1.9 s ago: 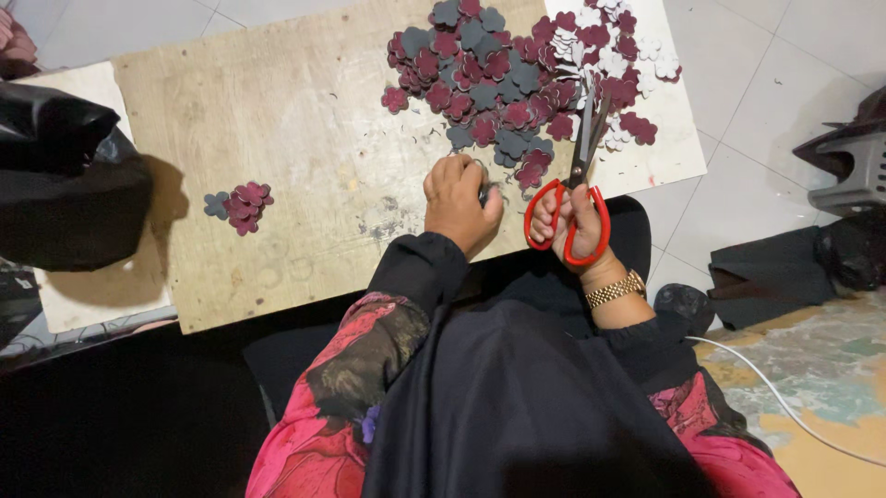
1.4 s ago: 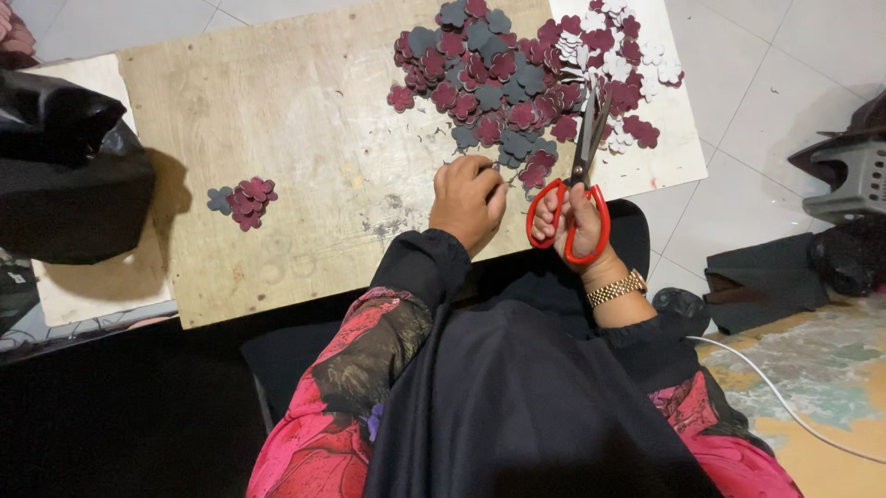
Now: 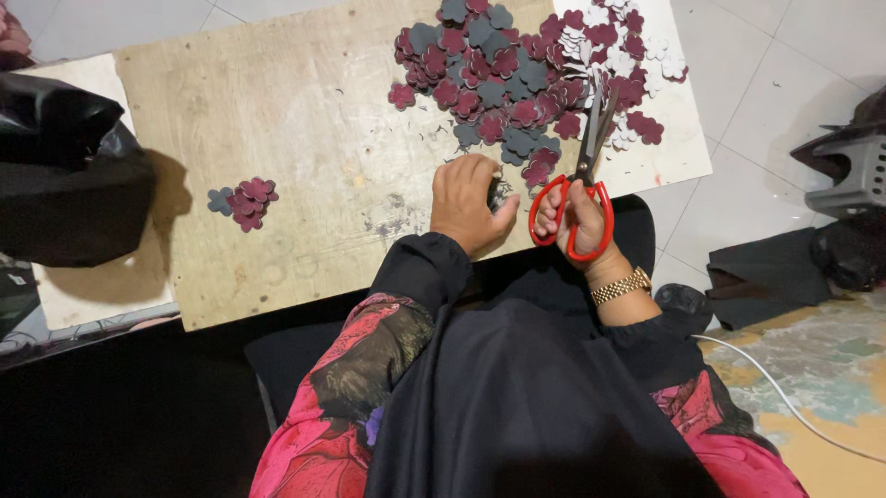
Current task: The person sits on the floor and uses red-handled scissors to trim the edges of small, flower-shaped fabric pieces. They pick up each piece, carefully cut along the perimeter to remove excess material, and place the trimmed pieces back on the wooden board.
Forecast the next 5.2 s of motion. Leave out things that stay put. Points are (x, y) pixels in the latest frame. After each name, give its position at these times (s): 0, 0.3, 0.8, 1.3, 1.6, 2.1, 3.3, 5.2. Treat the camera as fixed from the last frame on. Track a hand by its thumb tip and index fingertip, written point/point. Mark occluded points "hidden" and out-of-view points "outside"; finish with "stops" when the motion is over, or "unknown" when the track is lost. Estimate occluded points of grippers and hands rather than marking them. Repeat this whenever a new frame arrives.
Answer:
red-handled scissors: (583, 169) (583, 172) (471, 134) (410, 155) (404, 165) (402, 165) (385, 167) (423, 170)
clump of dark fabric scraps: (494, 192) (487, 187) (475, 193) (462, 199) (462, 199) (459, 200) (742, 292) hidden
left hand: (512, 198)/(495, 171) (503, 192)/(486, 162) (464, 226)/(445, 141) (424, 222)/(416, 146) (420, 220)/(396, 159) (419, 224)/(398, 159) (407, 225)/(378, 155) (448, 217)/(423, 156)
right hand: (581, 167)/(553, 196) (581, 171)/(553, 198) (441, 166)/(445, 174) (444, 205)/(444, 170) (440, 243)/(458, 160) (440, 205)/(454, 196) (764, 251)/(750, 269) (670, 413)/(799, 442)

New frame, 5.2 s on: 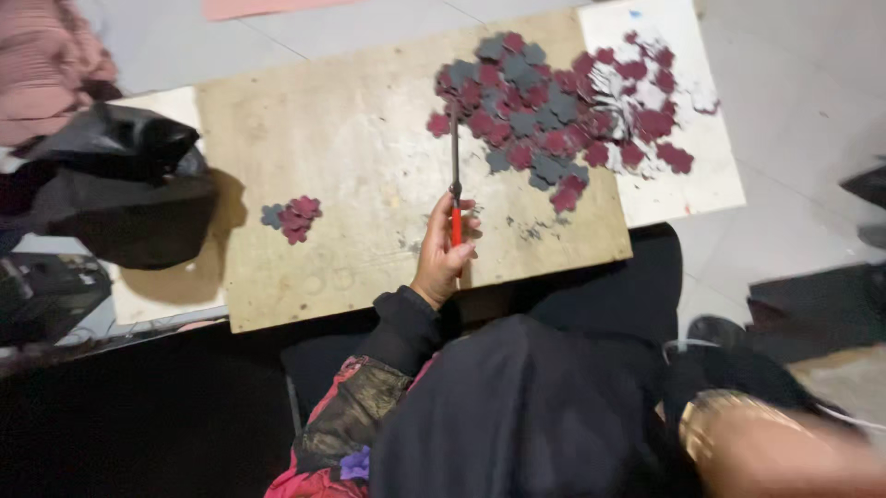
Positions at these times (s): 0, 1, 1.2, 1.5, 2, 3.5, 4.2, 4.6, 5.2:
red-handled scissors: (455, 192) (619, 173) (635, 174) (625, 177) (620, 182) (623, 175) (619, 181) (607, 179) (563, 162)
maroon fabric flower: (439, 125) (439, 125) (439, 125) (439, 125) (439, 125) (439, 125) (453, 186) (463, 192) (484, 197)
pile of maroon and grey fabric flowers: (518, 108) (517, 105) (516, 105) (510, 101) (511, 105) (523, 155) (514, 171) stops
left hand: (477, 237)/(456, 179) (579, 200)/(584, 165) (579, 199)/(588, 171) (547, 187)/(533, 140) (536, 131)/(513, 82) (567, 244)/(554, 187) (463, 188)/(452, 178) (459, 184)/(458, 174) (468, 196)/(484, 203)
right hand: (683, 428)/(803, 457) (612, 186)/(590, 190) (632, 180)/(598, 187) (622, 183)/(590, 189) (613, 192)/(586, 193) (616, 184)/(589, 185) (593, 181)/(587, 185) (573, 189)/(581, 192) (508, 190)/(540, 185)

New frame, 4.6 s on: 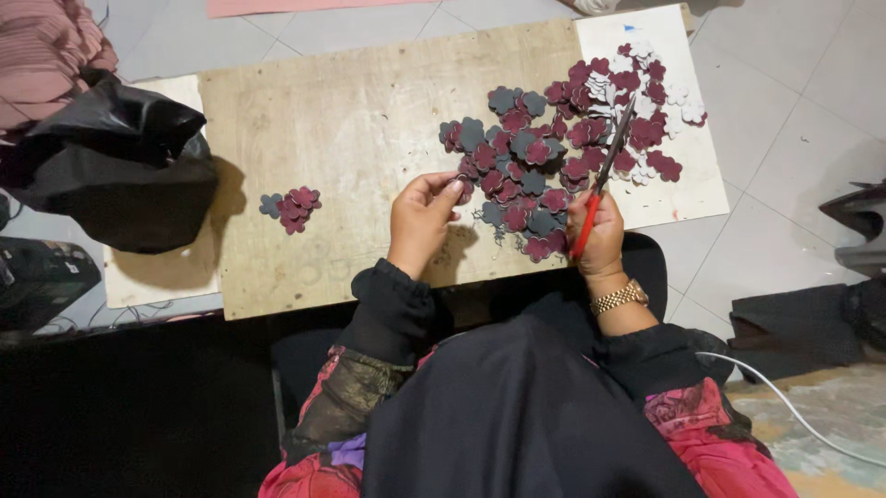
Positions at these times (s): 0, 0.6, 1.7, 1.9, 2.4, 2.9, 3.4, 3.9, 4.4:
red-handled scissors: (599, 184) (559, 161) (521, 233) (496, 252) (486, 262) (482, 258) (478, 250) (476, 255) (470, 255)
maroon fabric flower: (461, 190) (480, 192) (443, 209) (440, 215) (446, 220) (445, 214) (444, 209) (435, 214) (428, 217)
left hand: (457, 183)/(457, 173) (466, 192)/(481, 200) (444, 208)/(441, 185) (443, 215)/(436, 188) (445, 224)/(425, 188) (443, 219)/(417, 186) (442, 215)/(414, 183) (434, 216)/(405, 180) (427, 218)/(399, 181)
right hand: (567, 192)/(575, 196) (505, 187)/(536, 183) (504, 266)/(485, 237) (488, 291)/(464, 256) (482, 307)/(459, 274) (479, 295)/(458, 273) (480, 283)/(465, 286) (480, 284)/(476, 294) (472, 283)/(478, 297)

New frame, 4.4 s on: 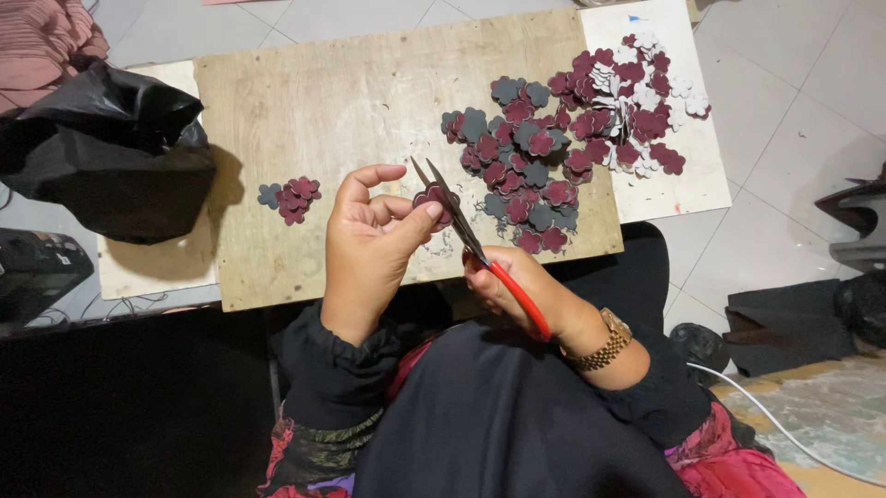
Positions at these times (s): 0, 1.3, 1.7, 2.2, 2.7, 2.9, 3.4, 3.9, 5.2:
maroon fabric flower: (435, 206) (462, 229) (464, 224) (461, 217) (449, 217) (448, 219) (459, 218) (456, 218) (435, 208)
left hand: (431, 208)/(402, 171) (461, 231)/(450, 238) (463, 227)/(453, 233) (455, 219)/(450, 221) (443, 216)/(439, 216) (440, 216)/(438, 216) (451, 218)/(446, 222) (448, 216)/(443, 219) (438, 211)/(429, 197)
right hand: (476, 275)/(480, 289) (497, 279)/(475, 284) (489, 270)/(473, 282) (491, 269)/(477, 282) (485, 269)/(477, 282) (483, 266)/(476, 282) (490, 268)/(474, 279) (489, 266)/(477, 280) (474, 285)/(456, 278)

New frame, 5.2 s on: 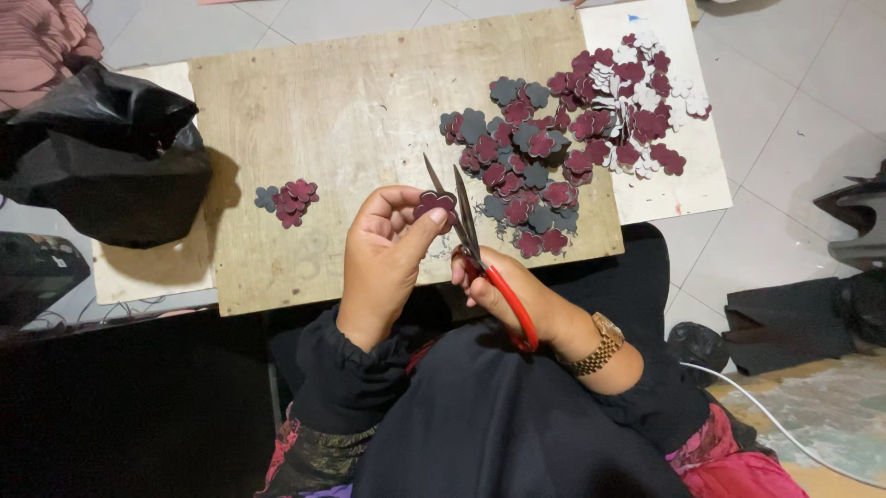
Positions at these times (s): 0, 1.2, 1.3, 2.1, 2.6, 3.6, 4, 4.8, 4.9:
maroon fabric flower: (435, 212) (432, 216) (432, 216) (433, 216) (431, 219) (449, 234) (454, 237) (459, 230) (459, 230)
left hand: (437, 215)/(428, 200) (431, 218)/(422, 202) (430, 217)/(420, 198) (429, 221)/(409, 193) (423, 220)/(403, 193) (444, 236)/(434, 233) (447, 237)/(443, 236) (455, 235)/(449, 240) (454, 234)/(450, 240)
right hand: (474, 289)/(456, 281) (479, 285)/(476, 296) (481, 286)/(475, 296) (481, 290)/(477, 298) (484, 294)/(475, 303) (491, 294)/(447, 277) (492, 299)/(445, 280) (486, 278)/(467, 287) (485, 276)/(467, 286)

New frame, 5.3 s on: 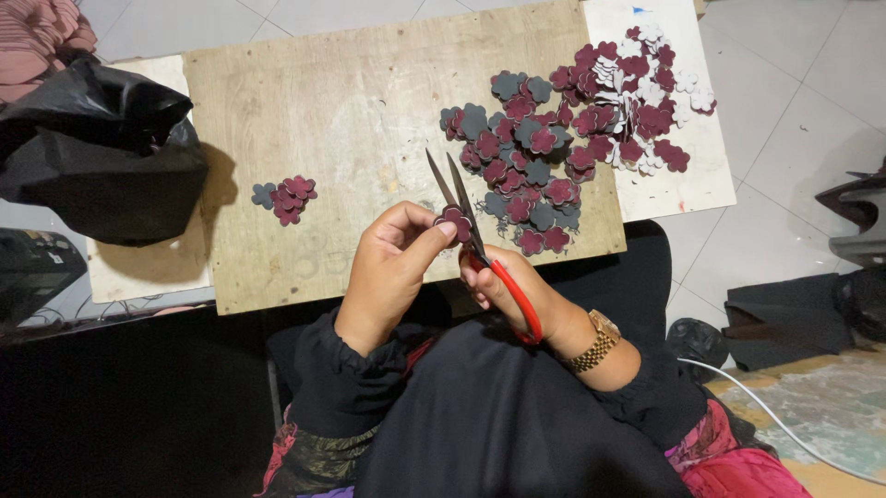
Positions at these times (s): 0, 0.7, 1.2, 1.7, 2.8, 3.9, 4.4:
maroon fabric flower: (453, 224) (437, 224) (429, 218) (413, 208) (438, 222) (424, 214) (416, 206)
left hand: (446, 228)/(444, 230) (428, 222)/(425, 223) (418, 217)/(413, 211) (409, 207)/(414, 200) (432, 219)/(431, 216) (419, 214)/(413, 199) (411, 207)/(398, 191)
right hand: (484, 275)/(471, 285) (476, 275)/(475, 289) (469, 271)/(470, 288) (465, 274)/(474, 293) (478, 282)/(467, 288) (468, 275)/(468, 290) (462, 279)/(467, 292)

